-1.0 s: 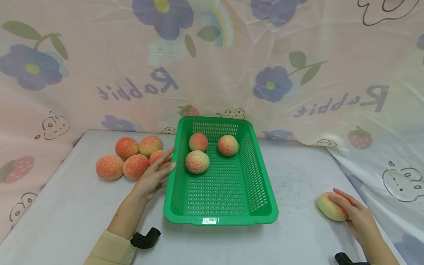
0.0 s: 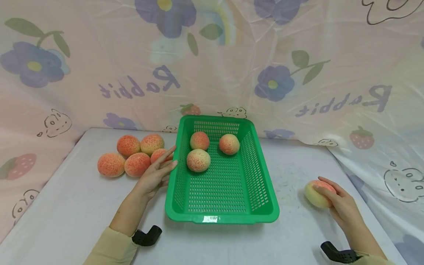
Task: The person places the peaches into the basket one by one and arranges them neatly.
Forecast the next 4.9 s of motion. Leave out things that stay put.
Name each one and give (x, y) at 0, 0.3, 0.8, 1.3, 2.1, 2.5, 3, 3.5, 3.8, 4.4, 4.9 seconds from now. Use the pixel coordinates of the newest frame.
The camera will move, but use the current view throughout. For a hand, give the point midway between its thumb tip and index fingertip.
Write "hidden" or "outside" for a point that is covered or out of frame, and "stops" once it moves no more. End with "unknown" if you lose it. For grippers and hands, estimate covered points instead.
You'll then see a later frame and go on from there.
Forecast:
yellow-red peach: (320, 194) (312, 188) (300, 176) (290, 161) (267, 139) (256, 134) (244, 135) (230, 148) (227, 153) (221, 157) (218, 156)
right hand: (320, 182) (313, 176) (300, 164) (289, 151) (266, 128) (255, 122) (242, 124) (228, 139) (224, 143) (218, 147) (222, 144)

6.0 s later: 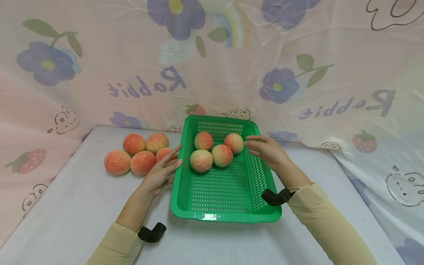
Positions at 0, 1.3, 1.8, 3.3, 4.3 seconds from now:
left hand: (182, 154) (182, 154) (182, 153) (163, 155) (168, 151)
right hand: (248, 141) (267, 153) (266, 157) stops

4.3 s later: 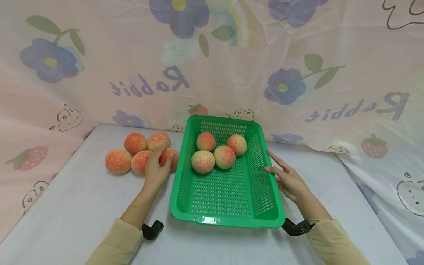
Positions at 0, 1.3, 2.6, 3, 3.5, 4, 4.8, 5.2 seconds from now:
red and cream peach: (168, 160) (164, 163) (178, 132) (192, 126) (210, 127) (227, 136) (243, 154) (246, 160)
left hand: (170, 151) (166, 156) (182, 122) (197, 117) (216, 116) (234, 126) (252, 146) (257, 153)

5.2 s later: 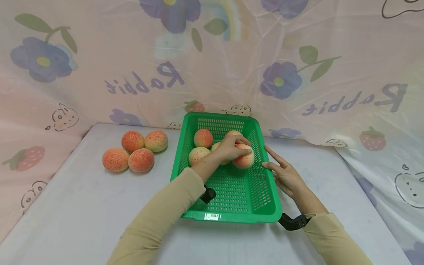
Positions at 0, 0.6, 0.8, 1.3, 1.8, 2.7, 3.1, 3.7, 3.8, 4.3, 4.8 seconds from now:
red and cream peach: (242, 156) (241, 165) stops
left hand: (254, 149) (254, 154) (253, 152) (249, 138) (244, 127) (223, 118) (205, 121) (179, 123) (174, 124) (158, 130) (151, 136)

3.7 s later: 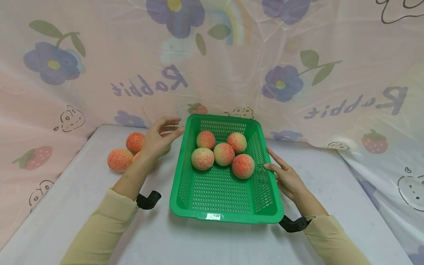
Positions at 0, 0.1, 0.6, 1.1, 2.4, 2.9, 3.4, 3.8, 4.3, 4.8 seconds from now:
orange-red peach: (144, 162) (144, 162) (144, 162) (144, 162) (149, 164) (149, 164) (150, 155) (153, 149) (162, 141) (175, 131)
left hand: (183, 124) (178, 125) (162, 132) (156, 137) (157, 154) (157, 156) (158, 146) (162, 139) (171, 132) (185, 123)

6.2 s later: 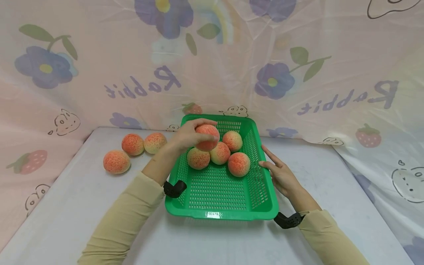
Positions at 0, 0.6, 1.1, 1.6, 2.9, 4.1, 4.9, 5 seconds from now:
orange-red peach: (207, 138) (217, 154) (219, 163) (217, 172) stops
left hand: (219, 131) (228, 150) (232, 162) (226, 163) (215, 136) (165, 124) (161, 132) (161, 134)

